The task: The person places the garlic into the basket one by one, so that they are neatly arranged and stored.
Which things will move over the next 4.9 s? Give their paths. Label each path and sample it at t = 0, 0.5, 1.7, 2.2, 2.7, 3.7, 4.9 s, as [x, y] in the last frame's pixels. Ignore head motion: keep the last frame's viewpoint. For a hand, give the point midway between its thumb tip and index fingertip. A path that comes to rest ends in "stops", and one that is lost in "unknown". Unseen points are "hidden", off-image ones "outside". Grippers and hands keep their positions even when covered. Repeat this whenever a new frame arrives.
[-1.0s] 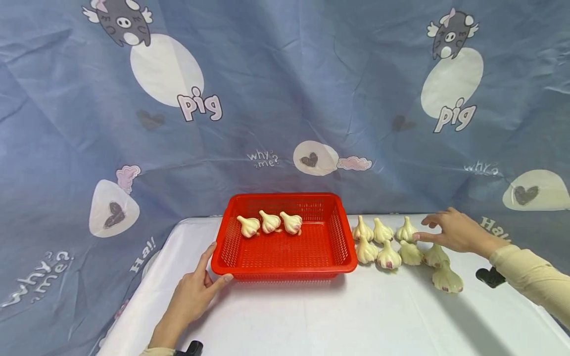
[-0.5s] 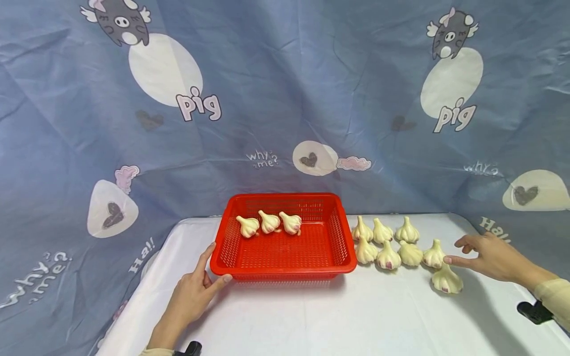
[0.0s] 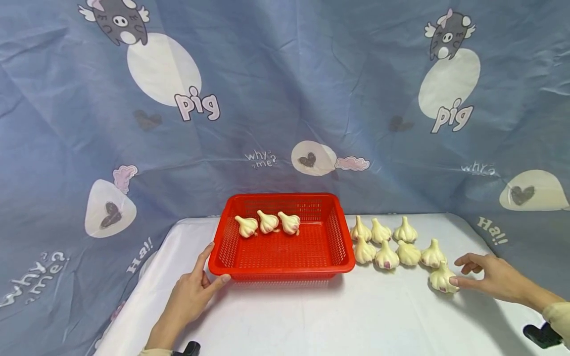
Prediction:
white garlic bulb: [443, 280] [443, 280] [442, 280] [443, 266] [427, 252] [379, 230] [337, 215]
right hand: [447, 273] [440, 282] [437, 282] [440, 268] [422, 252] [378, 229] [335, 215]

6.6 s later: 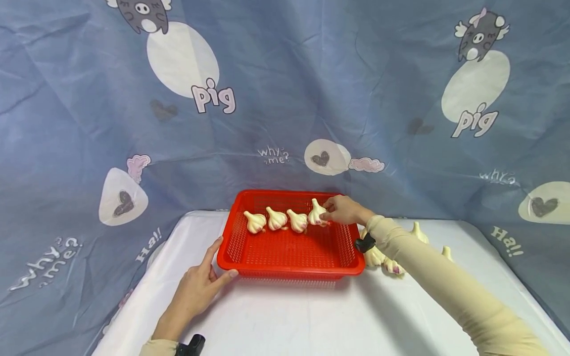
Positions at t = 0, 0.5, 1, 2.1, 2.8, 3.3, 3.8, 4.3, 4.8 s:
right hand: [316, 214] [315, 221] [316, 223] [319, 225] [317, 227] [316, 226] [327, 207] [352, 215] [379, 239]

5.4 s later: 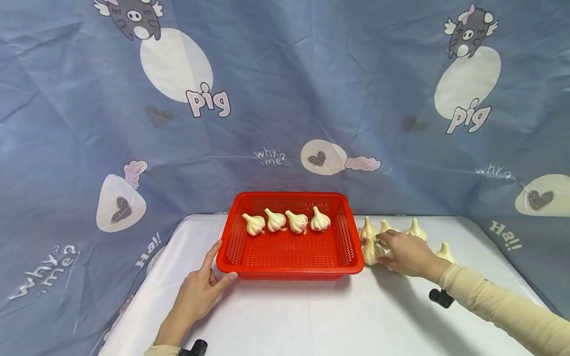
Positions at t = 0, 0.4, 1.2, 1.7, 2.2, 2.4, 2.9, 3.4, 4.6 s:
white garlic bulb: [371, 253] [371, 255] [370, 264] [368, 268] [366, 270] [366, 271] [367, 275] [377, 263] [355, 215]
right hand: [372, 250] [372, 258] [364, 262] [362, 266] [360, 268] [360, 270] [361, 272] [372, 261] [354, 216]

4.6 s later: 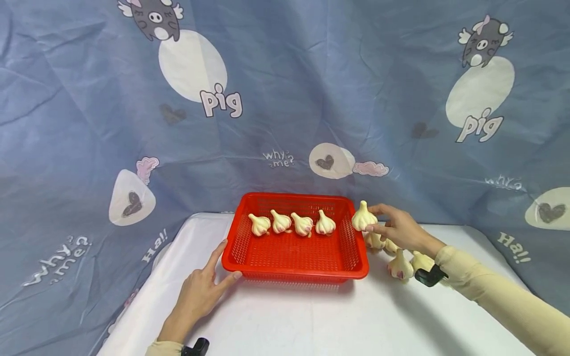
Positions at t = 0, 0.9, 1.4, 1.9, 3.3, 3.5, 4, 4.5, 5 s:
white garlic bulb: [363, 219] [322, 213] [303, 217] [286, 227] [259, 239] stops
right hand: [360, 221] [318, 214] [300, 218] [282, 226] [256, 241] [255, 241] [255, 240] [260, 237] [271, 233]

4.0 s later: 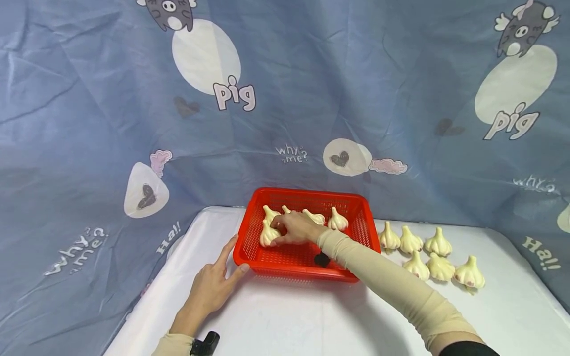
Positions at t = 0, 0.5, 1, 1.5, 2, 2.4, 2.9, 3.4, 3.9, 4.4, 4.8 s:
right hand: [266, 237] [271, 234] [282, 231] [316, 220] [360, 222] [391, 234] [412, 255] [407, 272] [402, 270] stops

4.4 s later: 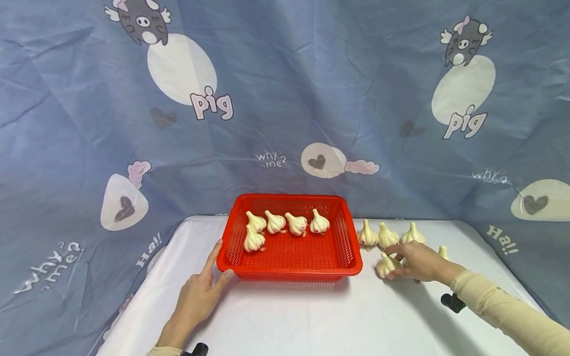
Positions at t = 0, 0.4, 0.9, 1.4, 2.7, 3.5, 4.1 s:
white garlic bulb: [386, 267] [386, 268] [383, 236] [374, 220] [318, 215] [294, 225] [285, 234]
right hand: [379, 266] [378, 267] [378, 237] [370, 218] [313, 212] [288, 224] [279, 234]

